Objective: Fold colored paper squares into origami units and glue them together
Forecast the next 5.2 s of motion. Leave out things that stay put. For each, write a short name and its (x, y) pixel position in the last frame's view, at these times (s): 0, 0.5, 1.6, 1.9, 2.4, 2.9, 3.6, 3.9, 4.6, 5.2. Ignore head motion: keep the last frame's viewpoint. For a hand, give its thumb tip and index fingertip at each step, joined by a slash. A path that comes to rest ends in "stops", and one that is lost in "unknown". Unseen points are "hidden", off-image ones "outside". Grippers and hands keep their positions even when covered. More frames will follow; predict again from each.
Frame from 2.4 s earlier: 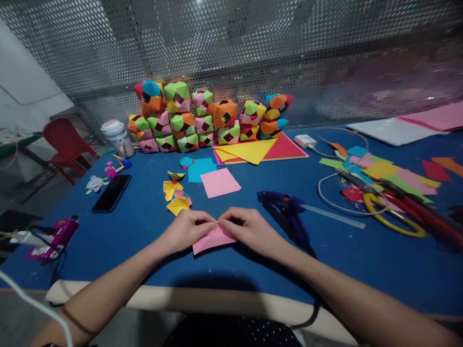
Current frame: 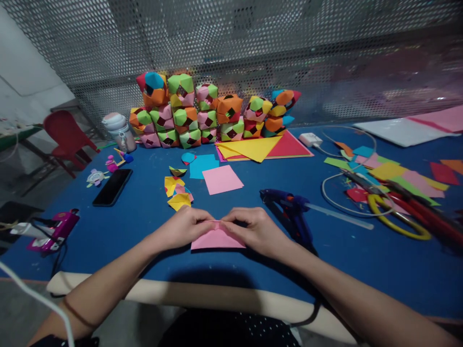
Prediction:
pink folded origami paper: (217, 236) (217, 246) (220, 225) (221, 230) (221, 231) (225, 235) (224, 239) (224, 245) (221, 231) (214, 213)
left hand: (216, 224)/(218, 229) (215, 232)/(220, 234) (211, 216)/(209, 216) (213, 217)/(210, 217) (213, 217)/(208, 217) (215, 221)/(212, 221) (220, 224)/(216, 221) (217, 229)/(216, 229) (214, 219)/(210, 222) (207, 206)/(203, 208)
right hand: (225, 223)/(220, 230) (223, 231)/(220, 236) (228, 215)/(227, 216) (231, 217)/(228, 219) (232, 222)/(222, 223) (227, 216)/(221, 218) (228, 219)/(222, 223) (223, 224)/(218, 225) (224, 221)/(220, 221) (224, 214)/(217, 210)

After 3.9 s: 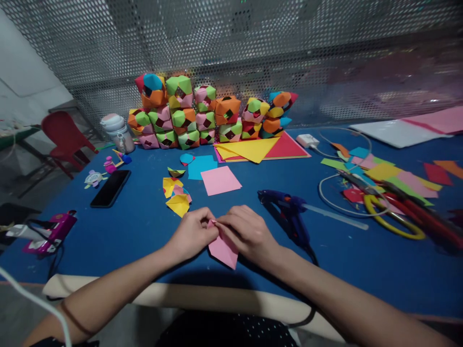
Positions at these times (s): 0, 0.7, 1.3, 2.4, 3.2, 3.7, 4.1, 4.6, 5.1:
pink folded origami paper: (222, 246) (219, 232) (212, 214) (217, 226) (217, 228) (217, 228) (214, 228) (216, 231) (216, 237)
left hand: (215, 230)/(214, 230) (212, 220)/(208, 223) (205, 207)/(201, 209) (218, 224)/(211, 221) (218, 223)/(213, 219) (220, 227)/(217, 219) (219, 222)/(217, 222) (218, 221)/(216, 230) (214, 225)/(208, 233)
right hand: (221, 225)/(216, 226) (221, 222)/(218, 222) (222, 215)/(215, 211) (229, 220)/(221, 220) (223, 216)/(219, 219) (222, 216)/(224, 223) (219, 219)/(216, 221) (219, 219)/(213, 219) (216, 221)/(212, 224)

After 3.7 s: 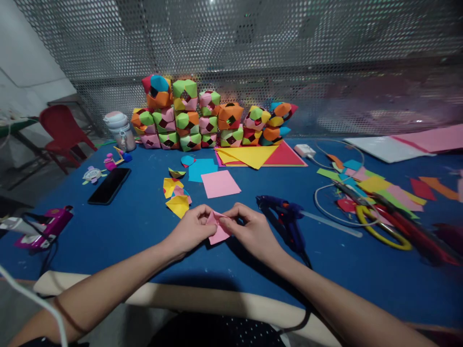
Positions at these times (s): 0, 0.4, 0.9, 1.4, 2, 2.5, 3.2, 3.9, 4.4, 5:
pink folded origami paper: (218, 229) (214, 229) (216, 232) (216, 239) (216, 225) (217, 227) (213, 220) (215, 230) (219, 221) (223, 216)
yellow folded origami paper: (178, 205) (178, 205) (178, 205) (178, 205) (178, 205) (178, 205) (178, 205) (178, 205) (180, 207) (199, 210)
left hand: (220, 228)/(217, 220) (220, 224)/(217, 224) (219, 223)/(215, 232) (214, 227)/(208, 235) (216, 212)/(220, 210) (214, 215)/(222, 214) (216, 215)/(212, 220) (215, 227)/(216, 227) (174, 205)/(183, 200) (192, 208)/(194, 204)
right hand: (223, 218)/(224, 225) (220, 221)/(216, 223) (220, 220)/(214, 221) (217, 222)/(213, 225) (225, 214)/(219, 218) (224, 217)/(217, 218) (220, 218)/(216, 222) (220, 222)/(220, 230) (224, 215)/(224, 221) (226, 211)/(227, 218)

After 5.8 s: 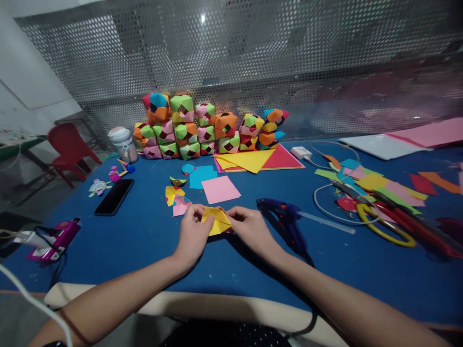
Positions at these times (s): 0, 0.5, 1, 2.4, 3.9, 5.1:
left hand: (214, 216)/(207, 214) (212, 215)/(215, 208) (216, 221)/(212, 218) (215, 231)/(225, 222) (221, 222)/(221, 218) (215, 218)/(217, 216)

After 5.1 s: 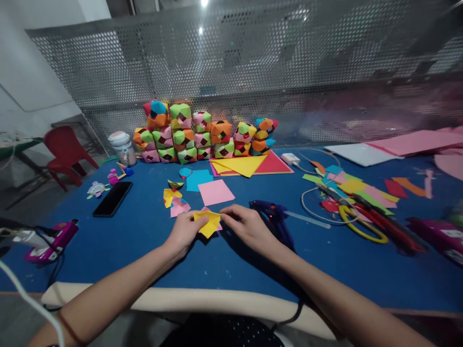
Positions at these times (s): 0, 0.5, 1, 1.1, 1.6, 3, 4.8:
pink folded origami paper: (211, 220) (213, 221) (213, 224) (213, 223) (211, 222) (213, 223) (217, 229)
yellow folded origami paper: (208, 224) (210, 225) (211, 228) (212, 227) (211, 231) (212, 232) (215, 233)
blue hot glue gun: (272, 211) (272, 213) (264, 219) (256, 228) (237, 236) (241, 238) (260, 216)
left hand: (211, 218)/(213, 217) (212, 220)/(214, 220) (212, 224)/(213, 225) (212, 224)/(213, 227) (213, 227)/(215, 231) (214, 228)/(216, 233) (218, 228)/(220, 229)
right hand: (224, 217)/(219, 217) (284, 235)/(289, 233) (260, 230)/(262, 234) (254, 238)/(257, 240) (240, 244)/(243, 248) (244, 246)/(245, 250) (274, 243)/(286, 253)

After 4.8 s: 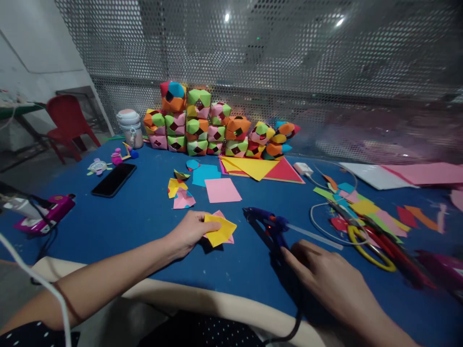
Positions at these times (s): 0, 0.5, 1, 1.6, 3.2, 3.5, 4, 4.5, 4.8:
pink folded origami paper: (223, 227) (223, 228) (222, 225) (217, 218) (221, 223) (226, 230) (224, 228) (222, 231) (221, 231)
blue hot glue gun: (270, 221) (271, 220) (272, 222) (255, 241) hidden (275, 220) stops
right hand: (282, 251)/(292, 262) (230, 226)/(229, 226) (267, 231)/(269, 230) (251, 247)/(250, 248) unknown

